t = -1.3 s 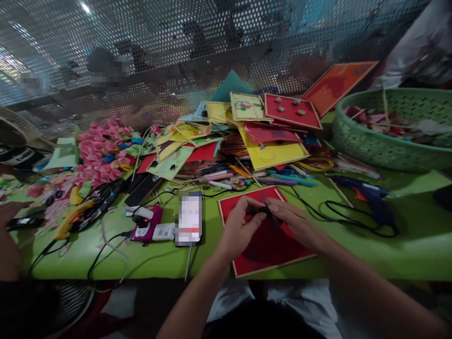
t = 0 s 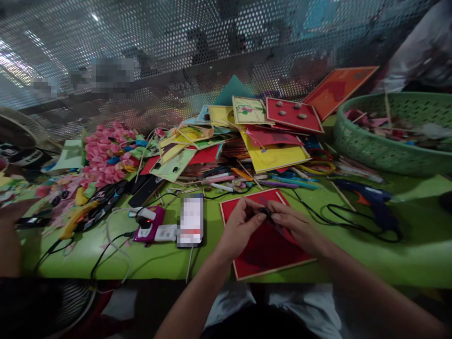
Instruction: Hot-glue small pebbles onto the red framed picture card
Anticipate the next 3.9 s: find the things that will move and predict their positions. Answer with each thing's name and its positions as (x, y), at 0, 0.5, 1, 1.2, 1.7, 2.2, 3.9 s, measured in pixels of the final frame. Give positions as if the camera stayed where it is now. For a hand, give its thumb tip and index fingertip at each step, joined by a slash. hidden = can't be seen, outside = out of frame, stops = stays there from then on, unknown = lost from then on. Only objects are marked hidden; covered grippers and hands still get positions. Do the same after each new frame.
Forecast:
blue hot glue gun: (371, 202) (371, 202) (371, 202) (371, 202) (371, 202) (371, 202) (423, 185)
small black pebble: (266, 212) (266, 212) (267, 211) (263, 210) (265, 214) (256, 208) (256, 203)
left hand: (269, 214)/(259, 212) (270, 215)/(261, 212) (268, 214)/(261, 211) (267, 211)/(261, 211) (267, 215)/(262, 214) (257, 206)/(255, 203) (260, 207)/(252, 200)
right hand: (269, 215)/(274, 222) (268, 213)/(275, 220) (269, 212)/(275, 222) (263, 212)/(272, 224) (268, 213)/(274, 230) (350, 204)/(352, 195) (413, 214)/(436, 194)

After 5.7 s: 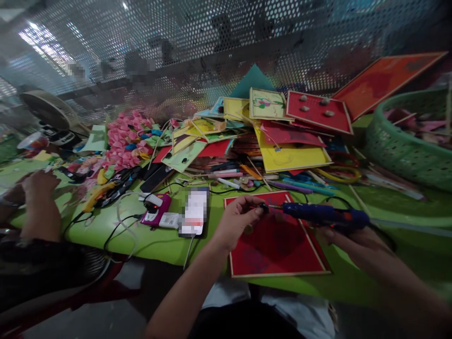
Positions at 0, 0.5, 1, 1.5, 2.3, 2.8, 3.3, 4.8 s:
blue hot glue gun: (331, 217) (327, 219) (327, 219) (326, 218) (326, 218) (327, 219) (329, 218) outside
small black pebble: (264, 208) (264, 209) (264, 209) (264, 209) (266, 211) (266, 211) (267, 210) (295, 236)
left hand: (267, 210)/(262, 204) (264, 210)/(260, 205) (265, 210)/(260, 205) (265, 210)/(260, 204) (268, 212)/(261, 207) (267, 212)/(261, 206) (266, 211)/(261, 206) (292, 242)/(296, 238)
right hand: (316, 230)/(317, 224) (315, 230)/(319, 234) unknown

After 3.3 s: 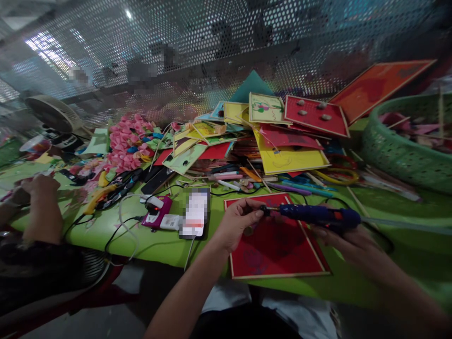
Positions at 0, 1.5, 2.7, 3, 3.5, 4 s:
blue hot glue gun: (324, 217) (366, 208) (377, 209) (377, 209) (369, 207) (371, 208)
small black pebble: (266, 211) (291, 236) hidden hidden (299, 240) (299, 240)
left hand: (266, 212)/(261, 208) (291, 243)/(296, 239) (301, 240)/(301, 239) (302, 237)/(299, 236) (288, 249)/(303, 240) (294, 242)/(306, 238)
right hand: (314, 228)/(316, 231) (355, 224)/(347, 239) (394, 233)/(383, 253) (390, 232)/(378, 248) (371, 226)/(358, 231) (375, 226)/(354, 226)

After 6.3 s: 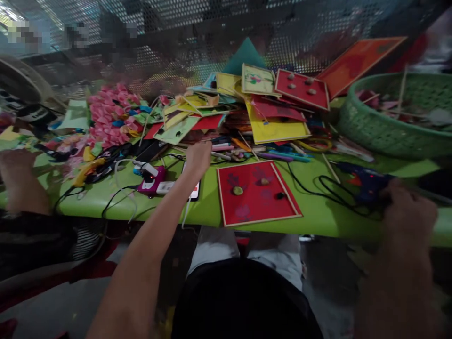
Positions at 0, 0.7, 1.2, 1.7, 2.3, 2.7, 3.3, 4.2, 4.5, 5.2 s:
blue hot glue gun: (367, 183) (358, 184) stops
left hand: (208, 152)/(211, 149) (241, 192)/(239, 183) (235, 194)/(237, 184) (238, 201)/(240, 191) (234, 195)/(236, 187) (232, 192)/(233, 185) (234, 193)/(235, 186) stops
right hand: (391, 186)/(384, 194) (406, 192)/(389, 194) (271, 192)/(267, 187) (239, 197)/(248, 206) (237, 193)/(247, 202) (234, 190)/(244, 200) (240, 187)/(246, 199) (238, 190)/(246, 201) stops

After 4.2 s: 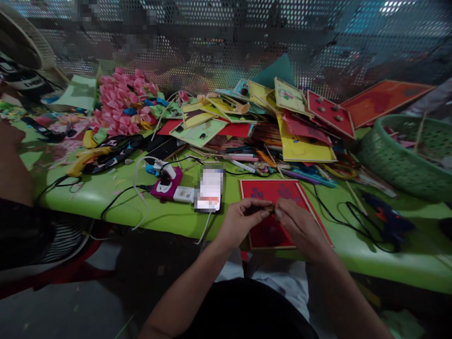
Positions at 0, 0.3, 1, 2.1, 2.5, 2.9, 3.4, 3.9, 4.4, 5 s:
blue hot glue gun: (388, 218) (388, 218) (388, 218) (389, 214) outside (347, 202) (326, 202) (321, 203) stops
small brown pebble: (273, 208) (274, 208) (271, 209) (269, 195) (263, 189) (259, 191) stops
left hand: (273, 215)/(269, 205) (273, 214)/(270, 205) (274, 215)/(268, 206) (268, 196)/(265, 188) (261, 191)/(260, 185) (256, 191)/(258, 188) stops
right hand: (274, 210)/(281, 224) (274, 209)/(281, 223) (272, 211)/(279, 221) (381, 215)/(403, 219) (409, 224)/(400, 223) (340, 218)/(334, 221) (312, 214)/(313, 225) (309, 216)/(310, 228) (308, 216)/(313, 232) (308, 216)/(310, 229)

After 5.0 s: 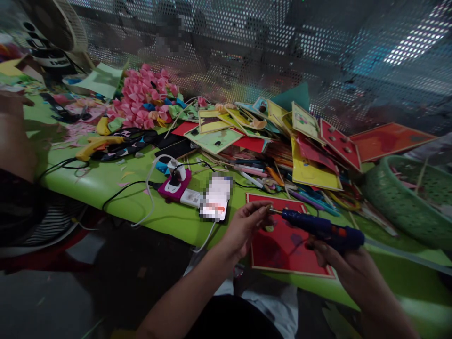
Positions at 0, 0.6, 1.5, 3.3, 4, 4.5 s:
blue hot glue gun: (327, 231) (329, 228) (328, 230) outside outside outside
left hand: (269, 209)/(270, 204) (268, 208)/(270, 204) (268, 207)/(270, 205) (306, 239)/(310, 240) (304, 240)/(307, 242) (301, 240)/(306, 238)
right hand: (315, 242)/(314, 255) (315, 240)/(319, 258) (316, 241)/(315, 253) (438, 278)/(403, 270) stops

